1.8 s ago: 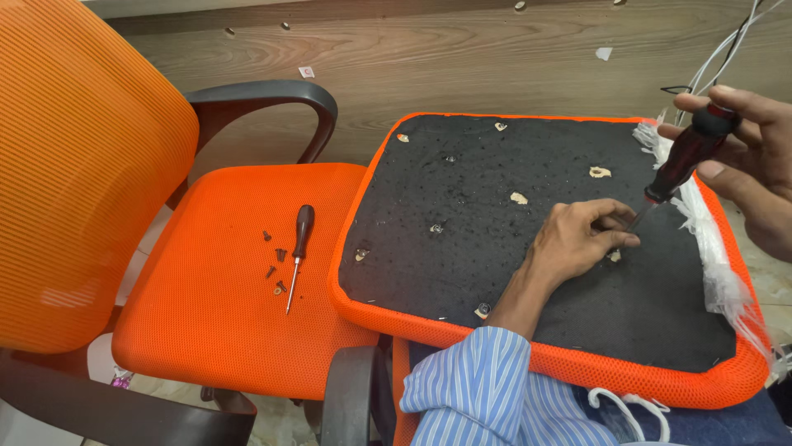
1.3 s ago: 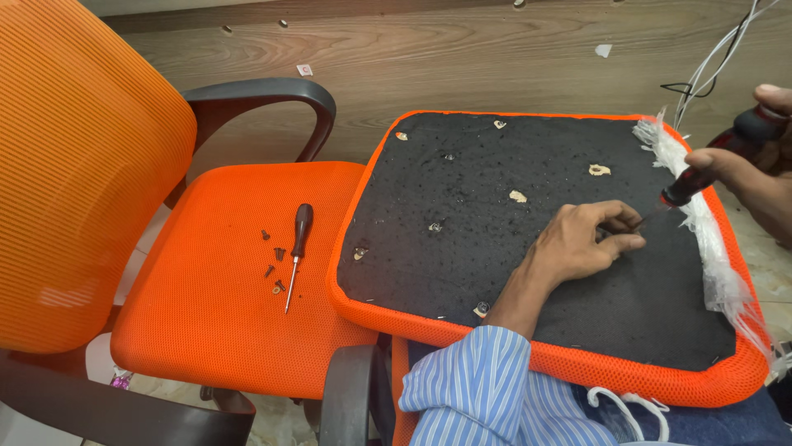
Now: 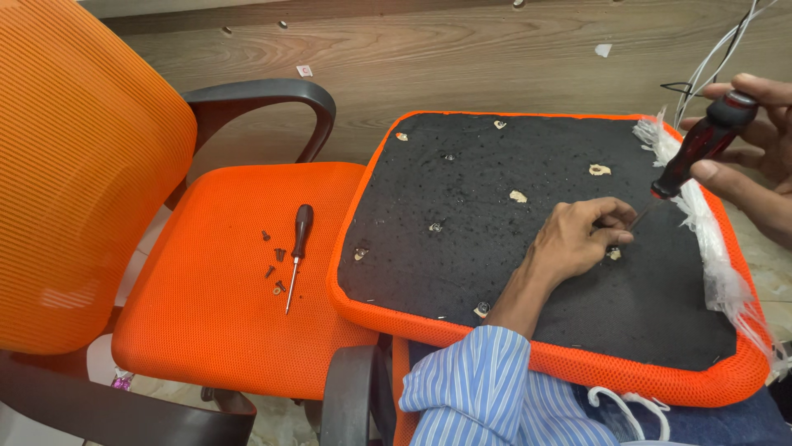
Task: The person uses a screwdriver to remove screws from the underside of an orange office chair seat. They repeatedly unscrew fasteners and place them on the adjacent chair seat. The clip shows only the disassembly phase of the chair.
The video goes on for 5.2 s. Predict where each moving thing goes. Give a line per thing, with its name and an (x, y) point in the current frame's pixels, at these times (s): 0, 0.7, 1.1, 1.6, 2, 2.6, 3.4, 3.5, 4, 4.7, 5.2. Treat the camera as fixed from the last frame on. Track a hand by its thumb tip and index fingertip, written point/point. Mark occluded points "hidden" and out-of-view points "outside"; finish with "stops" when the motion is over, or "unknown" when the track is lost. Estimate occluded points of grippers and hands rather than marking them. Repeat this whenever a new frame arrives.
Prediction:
left hand: (627, 238)/(632, 220) (638, 245)/(631, 226) (625, 237)/(639, 219) (635, 247)/(633, 226) (624, 238)/(640, 222) (633, 246)/(633, 222) (632, 253)/(634, 233) (628, 249)/(634, 231) (641, 254)/(637, 227) (636, 253)/(634, 229) (628, 243)/(640, 221)
right hand: (699, 170)/(733, 89) (688, 168)/(735, 88) (687, 173)/(713, 96) (674, 182)/(739, 81) (686, 161)/(724, 85) (678, 168)/(724, 80) (684, 169)/(733, 85) (688, 186)/(724, 106) (679, 172)/(740, 85) (696, 172)/(746, 92) (689, 165)/(736, 96)

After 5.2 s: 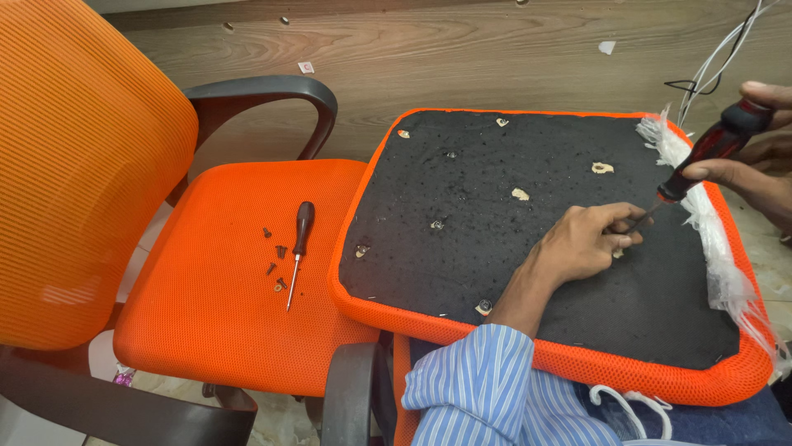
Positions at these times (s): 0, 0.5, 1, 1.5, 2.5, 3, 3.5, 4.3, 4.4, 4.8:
large red and black screwdriver: (699, 162) (698, 163) (693, 161) (684, 164) (697, 165) (687, 167) (678, 160) (682, 162) (671, 161) (688, 169)
left hand: (631, 242)/(642, 219) (626, 243)/(642, 224) (639, 253)/(636, 230) (633, 247)/(649, 224) (637, 252)/(642, 215) (628, 245)/(651, 206) (624, 242)/(644, 211) (625, 241)/(645, 209) (611, 250)/(643, 219) (635, 251)/(639, 211)
right hand: (692, 164)/(740, 94) (712, 157)/(726, 90) (700, 168)/(737, 91) (697, 168)/(729, 97) (708, 153)/(746, 98) (691, 177)/(713, 98) (682, 179)/(735, 98) (691, 164)/(730, 93) (694, 164)/(729, 93) (699, 162)/(740, 118)

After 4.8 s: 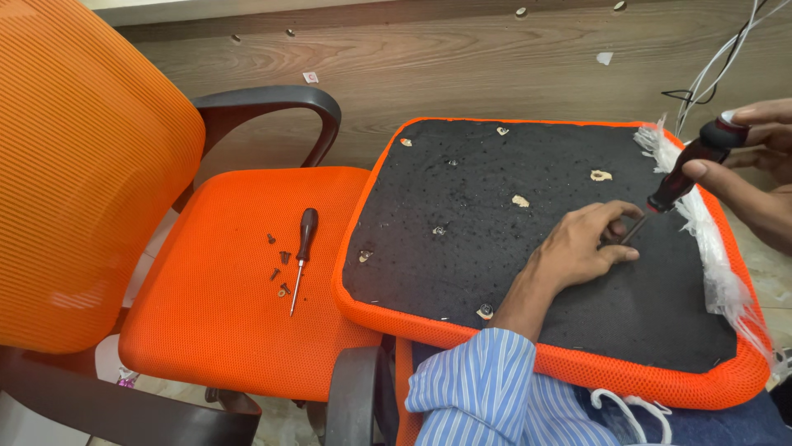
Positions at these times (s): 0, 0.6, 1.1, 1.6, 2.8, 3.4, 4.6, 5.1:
left hand: (633, 256)/(638, 216) (626, 252)/(640, 221) (628, 251)/(640, 233) (629, 250)/(644, 235) (620, 247)/(638, 244) stops
right hand: (696, 168)/(735, 126) (682, 190)/(707, 116) (681, 185)/(729, 117) (680, 191)/(682, 145) (678, 191)/(706, 117) (674, 181)/(722, 111) (676, 181)/(728, 111) (673, 183)/(710, 106)

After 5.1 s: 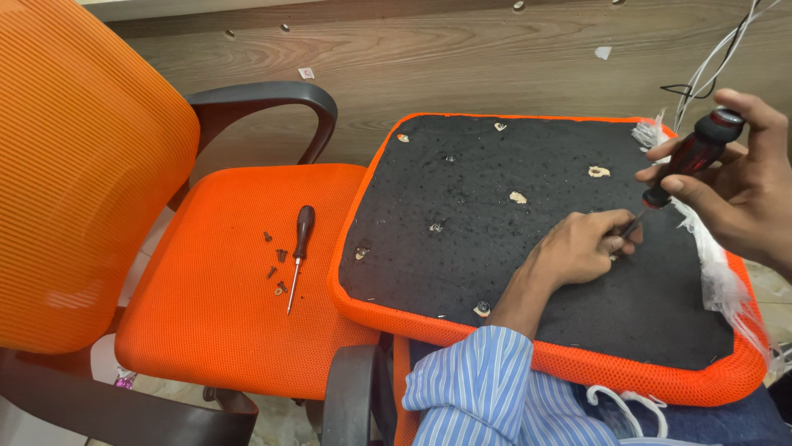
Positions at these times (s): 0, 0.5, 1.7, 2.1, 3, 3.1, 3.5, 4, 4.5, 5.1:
large red and black screwdriver: (679, 170) (682, 188) (697, 179) (690, 181) (693, 187) (694, 187) (704, 194) (692, 189) (697, 186) (673, 179)
left hand: (619, 242)/(634, 241) (631, 243)/(638, 245) (630, 240)/(642, 236) (632, 245)/(640, 242) (633, 249)/(639, 243) (633, 250)/(640, 244) (640, 263)/(643, 237) (630, 261)/(643, 232) stops
right hand: (670, 179)/(708, 101) (670, 206)/(660, 151) (676, 186)/(676, 174) (675, 165)/(676, 170) (684, 163)/(688, 192) (688, 163)/(693, 179) (713, 168)/(714, 134) (713, 177)/(687, 196) (709, 179)/(687, 186) (668, 185)/(704, 122)

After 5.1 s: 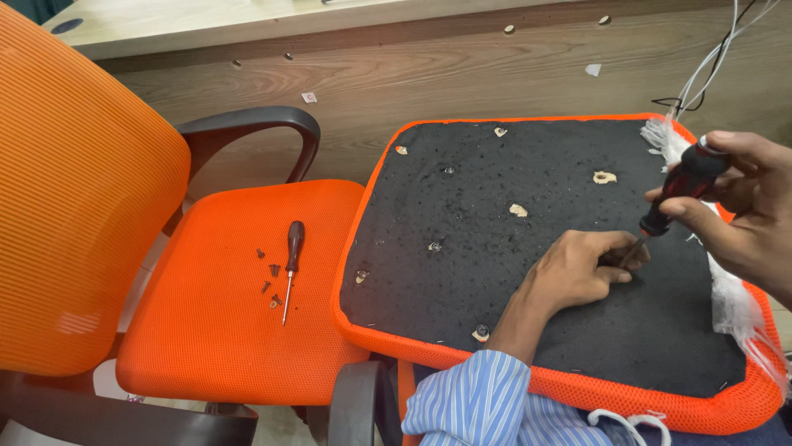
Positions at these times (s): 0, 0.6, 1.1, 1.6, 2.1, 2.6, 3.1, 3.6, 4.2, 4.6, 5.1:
right hand: (668, 203)/(703, 140) (676, 210)/(714, 142) (692, 189)/(708, 132) (700, 194)/(727, 132) (705, 177)/(731, 126) (688, 194)/(704, 132) (699, 194)/(702, 141) (673, 207)/(721, 134) (683, 208)/(687, 154) (719, 176)/(714, 135) (700, 191)/(712, 135)

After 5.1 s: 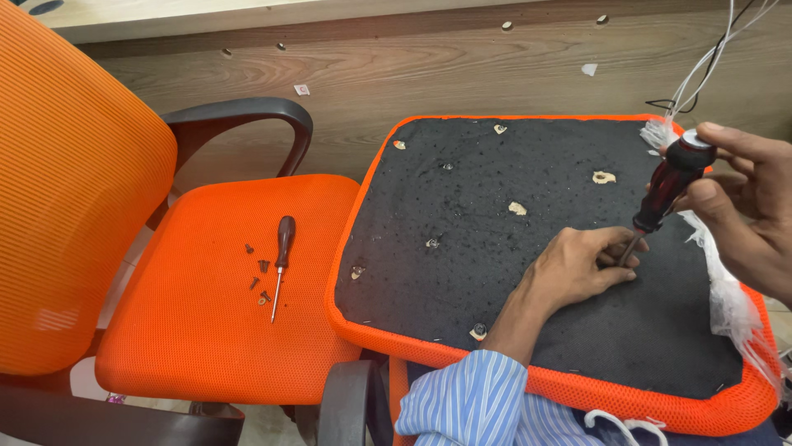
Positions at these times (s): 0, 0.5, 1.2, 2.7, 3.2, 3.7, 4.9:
large red and black screwdriver: (662, 195) (669, 196) (670, 200) (682, 202) (667, 198) (674, 203) (678, 199)
right hand: (697, 191)/(710, 137) (683, 192)/(718, 128) (711, 189)/(715, 140) (682, 199)/(726, 137) (691, 198)/(704, 143) (669, 212)/(706, 143) (714, 187)/(729, 133)

